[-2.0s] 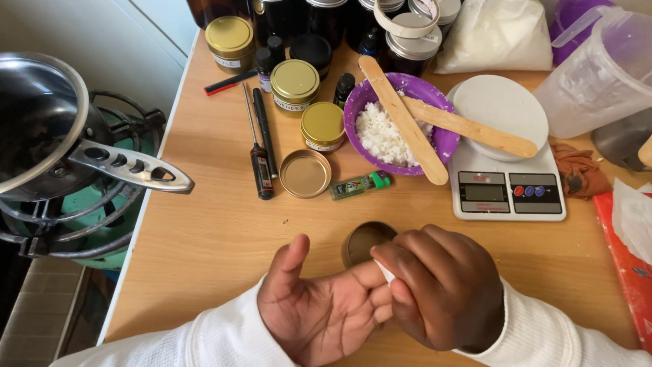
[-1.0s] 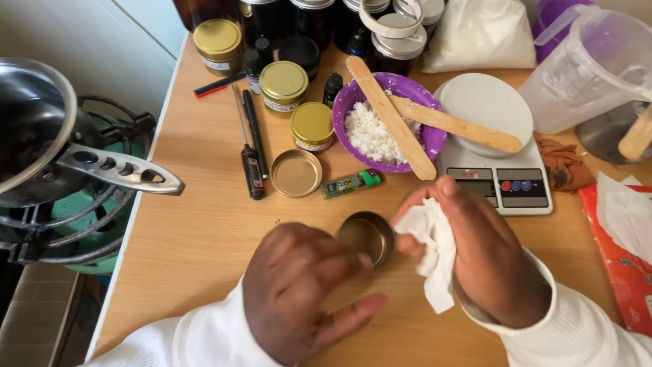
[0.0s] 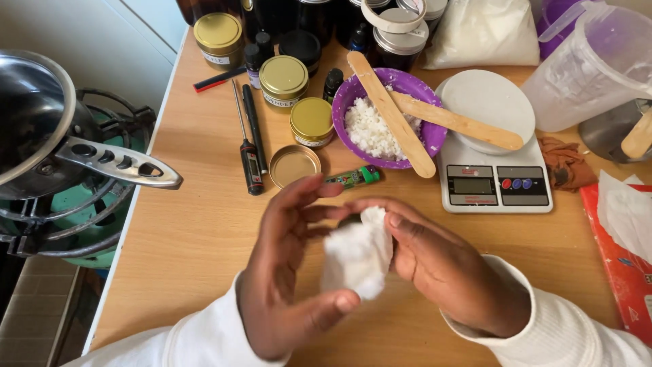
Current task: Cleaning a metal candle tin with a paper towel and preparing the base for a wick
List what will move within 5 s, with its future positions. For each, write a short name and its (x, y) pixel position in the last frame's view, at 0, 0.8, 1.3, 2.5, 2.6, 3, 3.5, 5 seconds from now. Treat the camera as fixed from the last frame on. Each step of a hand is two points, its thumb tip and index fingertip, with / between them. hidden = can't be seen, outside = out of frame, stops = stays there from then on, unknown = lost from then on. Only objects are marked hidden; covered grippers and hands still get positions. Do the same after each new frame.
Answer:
white paper towel: (359, 255) (385, 256) (387, 222) (404, 234) (387, 237) (372, 212) (382, 212) (344, 218)
metal candle tin: (349, 221) (349, 221) (349, 221) (349, 221) (349, 221) hidden hidden (342, 256)
left hand: (358, 304)/(329, 195) (366, 271)/(365, 267) (341, 233)/(362, 234) (363, 272)/(378, 259) (361, 272)/(381, 255) (350, 252)/(371, 224) (353, 251)/(360, 241) (359, 254)/(362, 245)
right hand: (393, 222)/(348, 213) (442, 180)/(428, 176) (428, 184)/(435, 158) (465, 188)/(471, 183) (408, 268)/(403, 257) (373, 338)/(370, 303) (421, 196)/(415, 170) (381, 267)/(347, 219)

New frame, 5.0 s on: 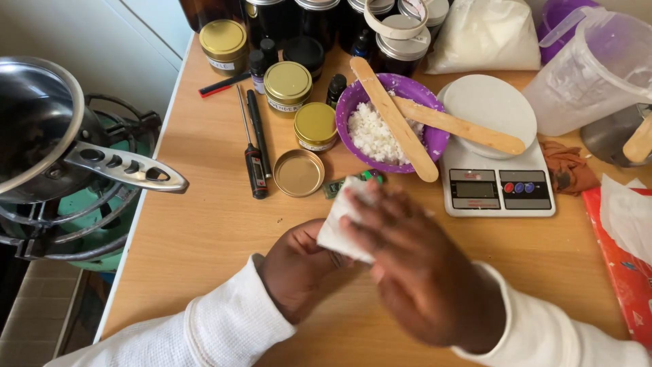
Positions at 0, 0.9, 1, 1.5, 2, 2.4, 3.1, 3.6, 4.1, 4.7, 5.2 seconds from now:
white paper towel: (344, 219) (349, 211) (350, 214) (361, 213) (376, 239) (388, 182) (351, 235) (365, 227) (359, 226) (348, 230) (370, 230)
metal candle tin: (342, 257) (382, 232) (378, 237) (374, 243) (348, 197) (353, 218) (349, 243) (354, 238) (355, 237) (352, 242) (361, 244)
left hand: (360, 255)/(362, 246) (354, 272)/(369, 262) (366, 282)/(375, 261) (362, 262)/(350, 275) (329, 237)/(350, 229) (352, 248)/(338, 254) (375, 273)/(357, 195) (370, 276)/(352, 191) (372, 270)/(348, 195) (367, 272)/(349, 208) (370, 276)/(354, 208)
right hand: (382, 268)/(348, 220) (366, 277)/(349, 219) (358, 279)/(345, 207) (349, 273)/(348, 197) (378, 222)/(349, 218) (397, 200)/(385, 176) (361, 272)/(355, 266) (340, 321)/(373, 268) (327, 315)/(362, 243) (358, 302)/(338, 211) (347, 327)/(370, 249)

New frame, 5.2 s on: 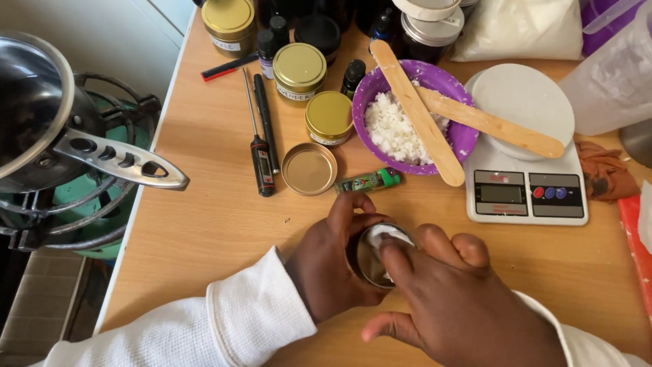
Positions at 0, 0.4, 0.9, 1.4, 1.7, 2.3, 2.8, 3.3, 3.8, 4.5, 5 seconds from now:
white paper towel: (387, 239) (373, 268) (377, 240) (395, 228) (390, 249) (374, 263) (545, 182) (382, 261) (387, 243) (496, 198) (371, 231)
metal candle tin: (377, 255) (373, 253) (374, 253) (373, 254) (376, 255) (373, 254) (389, 256) (376, 243) (378, 247) (385, 250) (387, 217)
left hand: (387, 291)/(372, 216) (386, 290)/(369, 222) (390, 285)/(366, 222) (386, 291)/(367, 222) (385, 292)/(363, 222) (396, 286)/(369, 225) (392, 275)/(386, 218) (395, 292)/(368, 205) (388, 280)/(370, 216) (378, 276)/(379, 286) (373, 262)/(376, 265)
right hand: (360, 344)/(387, 260) (377, 363)/(367, 266) (378, 278)/(369, 210) (389, 276)/(400, 252) (368, 332)/(385, 261) (372, 289)/(379, 249) (570, 211)/(618, 206) (374, 313)/(383, 279) (341, 321)/(384, 276) (475, 188)/(496, 175) (379, 320)/(350, 254)

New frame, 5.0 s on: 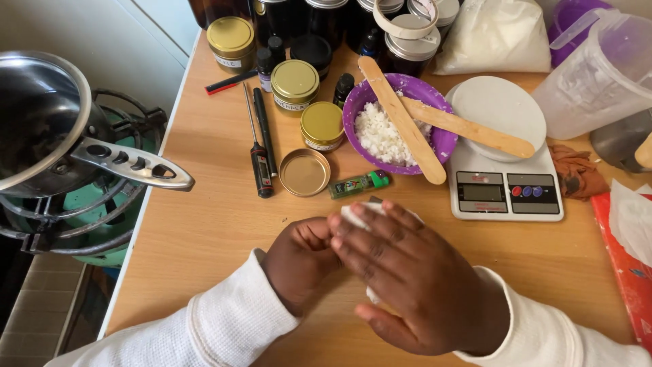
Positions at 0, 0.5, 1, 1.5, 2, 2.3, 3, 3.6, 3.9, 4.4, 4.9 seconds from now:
white paper towel: (357, 217) (360, 215) (382, 245) (381, 240) (410, 204) (411, 224) (409, 210) (392, 231) (373, 247) (379, 260) (426, 208)
metal candle tin: (373, 208) (395, 250) (364, 243) (370, 249) (391, 232) (378, 235) (386, 236) (372, 239) (357, 244) (367, 206) (363, 231)
left hand: (360, 249)/(363, 251) (341, 258)/(368, 280) (357, 246)/(362, 248) (366, 266)/(368, 261) (353, 258)/(372, 262) (370, 278)/(372, 265) (350, 262)/(374, 273) (355, 249)/(367, 241) (364, 256)/(369, 252) (350, 247)/(367, 235) (333, 277)/(364, 252)
right hand: (365, 296)/(338, 238) (398, 274)/(358, 210) (358, 269)/(346, 203) (355, 269)/(352, 206) (397, 262)/(365, 245) (368, 260)/(354, 203) (375, 291)/(364, 204) (354, 271)/(351, 213) (360, 262)/(344, 219) (380, 218)/(342, 220) (440, 186)/(433, 173)

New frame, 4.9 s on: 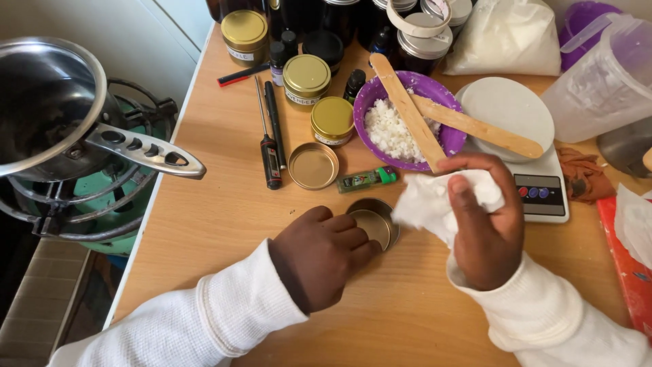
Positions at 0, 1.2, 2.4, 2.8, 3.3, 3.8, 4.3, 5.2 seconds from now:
white paper towel: (440, 202) (490, 195) stops
metal candle tin: (373, 225) (376, 236) (366, 235) (368, 235) (356, 230) (353, 232) (360, 243) (374, 231)
bronze tin lid: (313, 165) (357, 198) (369, 230) (369, 231) (379, 221) (383, 221) (381, 221) (381, 203)
left hand: (340, 271)/(371, 247) (323, 190)/(338, 190) (358, 258)/(361, 176) (362, 264)/(366, 178) (379, 281)/(366, 183) (373, 266)/(363, 239) (371, 269)/(370, 240) (370, 257)/(370, 216)
right hand: (451, 182)/(444, 170) (421, 244)/(431, 164) (364, 268)/(354, 200) (365, 265)/(352, 204) (369, 248)/(361, 182) (383, 256)/(365, 191) (397, 246)/(366, 187) (371, 274)/(367, 193)

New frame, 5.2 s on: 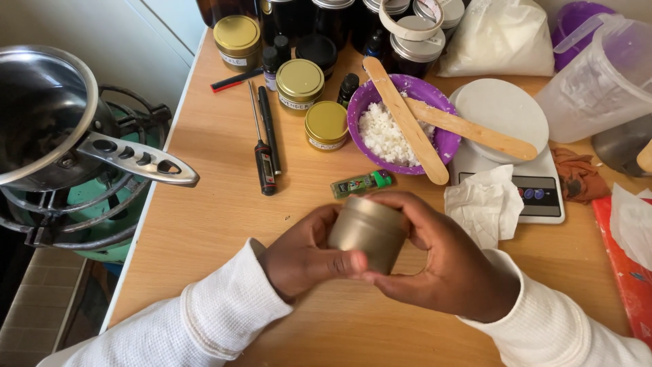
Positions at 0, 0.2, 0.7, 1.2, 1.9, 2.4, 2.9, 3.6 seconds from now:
white paper towel: (484, 205) (484, 205) (484, 205) (481, 194) (381, 219) (369, 231) (387, 219) (380, 216)
metal candle tin: (367, 239) (373, 233) (370, 251) (366, 248) (347, 242) (366, 278) (383, 280) (389, 278)
bronze tin lid: (375, 209) (379, 204) (375, 223) (364, 225) (344, 222) (359, 253) (379, 245) (387, 243)
left hand: (363, 265)/(365, 222) (366, 290)/(359, 184) (370, 287)/(359, 217) (362, 268)/(367, 218) (374, 264)/(360, 213) (378, 286)/(366, 241) (384, 288)/(384, 244) (379, 305)/(387, 252)
right hand: (364, 281)/(360, 200) (374, 272)/(369, 198) (369, 287)/(358, 218) (476, 217)/(466, 227) (378, 266)/(375, 263) (390, 241)/(358, 207) (420, 245)/(384, 209) (397, 233)/(385, 222)

